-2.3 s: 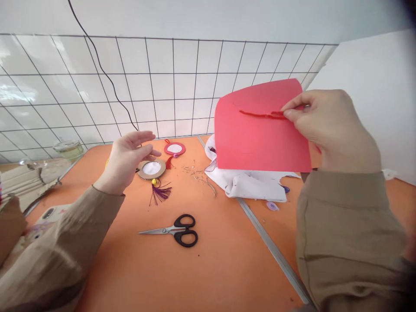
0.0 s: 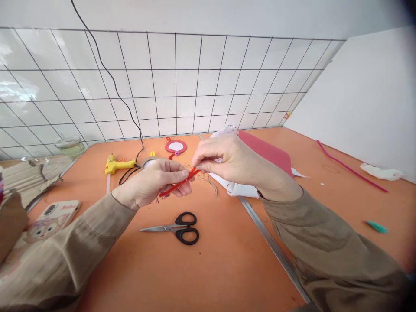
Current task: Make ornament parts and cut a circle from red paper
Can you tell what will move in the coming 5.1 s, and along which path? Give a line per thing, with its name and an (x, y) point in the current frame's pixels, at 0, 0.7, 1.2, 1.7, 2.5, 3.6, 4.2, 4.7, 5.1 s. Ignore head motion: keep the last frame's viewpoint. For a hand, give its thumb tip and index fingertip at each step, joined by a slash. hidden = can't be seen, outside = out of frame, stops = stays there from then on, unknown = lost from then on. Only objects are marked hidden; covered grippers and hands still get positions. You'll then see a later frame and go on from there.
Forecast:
short red pipe cleaner: (183, 180) (185, 164) (185, 162) (184, 163) (186, 166) (178, 162) (160, 148) (163, 146) (170, 154)
left hand: (197, 171)/(187, 185) (191, 163)/(188, 173) (192, 161)/(189, 175) (194, 160)/(190, 167) (192, 160)/(187, 173) (187, 152)/(180, 164) (162, 139)/(162, 148) (164, 139)/(164, 148) (172, 147)/(171, 156)
right hand: (198, 162)/(200, 175) (188, 165)/(179, 157) (182, 160)/(186, 158) (181, 156)/(185, 158) (183, 153)/(189, 160) (185, 164)/(189, 172) (183, 181)/(188, 185) (195, 147)/(211, 157) (200, 153)/(197, 158)

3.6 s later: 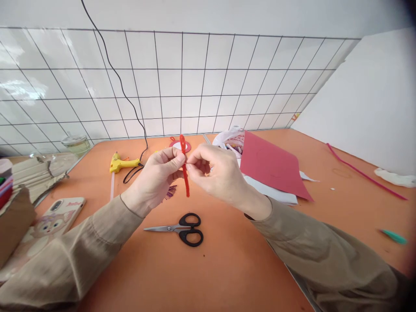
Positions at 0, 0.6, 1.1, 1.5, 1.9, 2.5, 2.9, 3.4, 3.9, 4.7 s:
short red pipe cleaner: (185, 162) (166, 148) (169, 146) (176, 154) (193, 169) (197, 170) (194, 166) (195, 168) (197, 169) (199, 174)
left hand: (195, 152)/(186, 164) (168, 139)/(168, 147) (171, 138)/(171, 148) (178, 146)/(177, 156) (205, 165)/(193, 175) (202, 166)/(195, 175) (200, 165)/(191, 170) (199, 170)/(189, 176) (202, 171)/(190, 176) (203, 177)/(195, 183)
right hand: (192, 164)/(196, 173) (189, 181)/(195, 185) (201, 147)/(218, 158) (205, 153)/(202, 158) (190, 158)/(186, 156) (208, 147)/(209, 155) (199, 157)/(203, 165) (208, 161)/(216, 169) (235, 133)/(246, 143) (200, 168)/(199, 170)

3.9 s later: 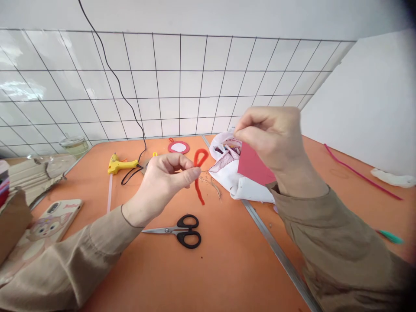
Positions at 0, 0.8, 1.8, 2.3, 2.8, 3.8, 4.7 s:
short red pipe cleaner: (197, 170) (199, 175) (199, 172) (194, 174) (194, 171) (190, 169) (186, 165)
left hand: (202, 171)/(190, 177) (203, 178)/(195, 184) (201, 174)/(189, 177) (200, 176)/(192, 183) (203, 175)/(191, 181) (199, 170)/(189, 176) (188, 166)/(176, 177)
right hand: (234, 133)/(246, 143) (200, 169)/(199, 171) (192, 158)/(205, 168) (189, 163)/(202, 173) (190, 161)/(206, 170) (187, 166)/(195, 173) (195, 166)/(190, 176)

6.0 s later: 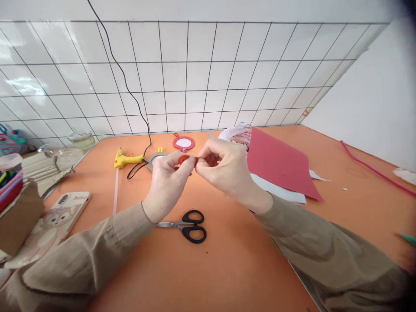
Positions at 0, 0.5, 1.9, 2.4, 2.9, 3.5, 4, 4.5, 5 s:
short red pipe cleaner: (189, 159) (175, 153) (185, 161) (187, 163) (190, 169) (190, 163) (193, 163) (196, 168) (193, 165)
left hand: (193, 160)/(191, 175) (177, 146)/(177, 152) (199, 158)/(186, 175) (196, 153)/(190, 164) (199, 162)/(187, 175) (191, 164)/(181, 174) (192, 156)/(191, 167) (206, 158)/(197, 171) (202, 157)/(193, 167)
right hand: (202, 161)/(207, 168) (237, 135)/(244, 140) (202, 164)/(205, 168) (195, 160)/(197, 166) (194, 167)/(197, 172) (201, 169)/(204, 175) (204, 160)/(211, 167) (196, 161)/(188, 162) (193, 162)/(195, 162)

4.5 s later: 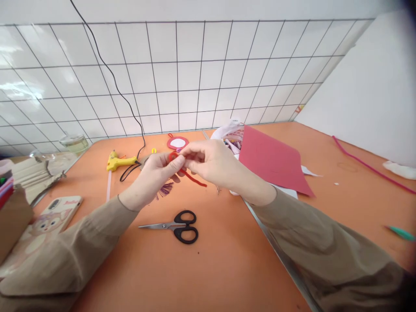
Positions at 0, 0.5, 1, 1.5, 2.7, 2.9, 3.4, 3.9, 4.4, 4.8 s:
left hand: (192, 158)/(186, 172) (189, 157)/(182, 168) (191, 163)/(182, 172) (187, 162)/(183, 174) (193, 168)/(187, 177) (191, 173)/(186, 182) (190, 162)/(184, 172) (191, 163)/(184, 174) (192, 166)/(187, 173) (194, 168)/(186, 172)
right hand: (183, 161)/(176, 163) (182, 162)/(184, 162) (177, 149)/(188, 153) (181, 141)/(196, 156) (185, 162)/(193, 165) (186, 165)/(193, 170) (187, 163)/(185, 167) (187, 155)/(189, 161) stops

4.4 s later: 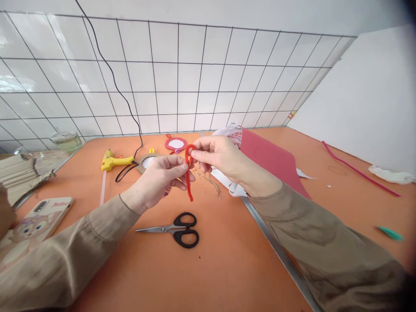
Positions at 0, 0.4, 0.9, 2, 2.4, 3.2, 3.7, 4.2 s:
short red pipe cleaner: (188, 166) (189, 167) (175, 149) (174, 149) (176, 148) (179, 151) stops
left hand: (195, 166)/(189, 173) (198, 168)/(188, 172) (182, 151)/(176, 158) (174, 149)/(175, 156) (179, 150)/(178, 158) (185, 153)/(180, 162) (191, 155)/(182, 163) (187, 153)/(178, 164)
right hand: (189, 153)/(191, 159) (187, 154)/(191, 162) (179, 175)/(183, 161) (183, 157)/(186, 162) (181, 156)/(182, 167) (183, 158)/(192, 169) (186, 159)/(197, 168) (181, 151)/(190, 165)

